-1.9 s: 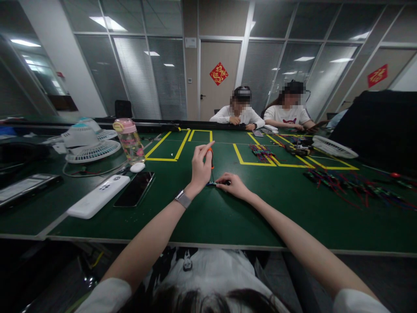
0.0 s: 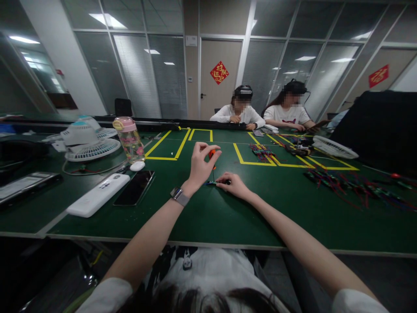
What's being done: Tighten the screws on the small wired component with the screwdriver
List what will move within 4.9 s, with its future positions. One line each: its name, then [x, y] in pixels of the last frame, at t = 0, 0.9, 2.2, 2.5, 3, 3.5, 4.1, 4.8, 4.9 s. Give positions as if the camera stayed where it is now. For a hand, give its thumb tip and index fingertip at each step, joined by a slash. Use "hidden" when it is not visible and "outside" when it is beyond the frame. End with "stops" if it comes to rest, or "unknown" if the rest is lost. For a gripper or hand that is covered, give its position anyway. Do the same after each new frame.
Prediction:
left hand: [218, 152]/[220, 148] [209, 147]/[210, 142] [214, 151]/[215, 142] [212, 150]/[214, 141] [214, 151]/[216, 142] [216, 152]/[217, 145] [213, 149]/[217, 142] stops

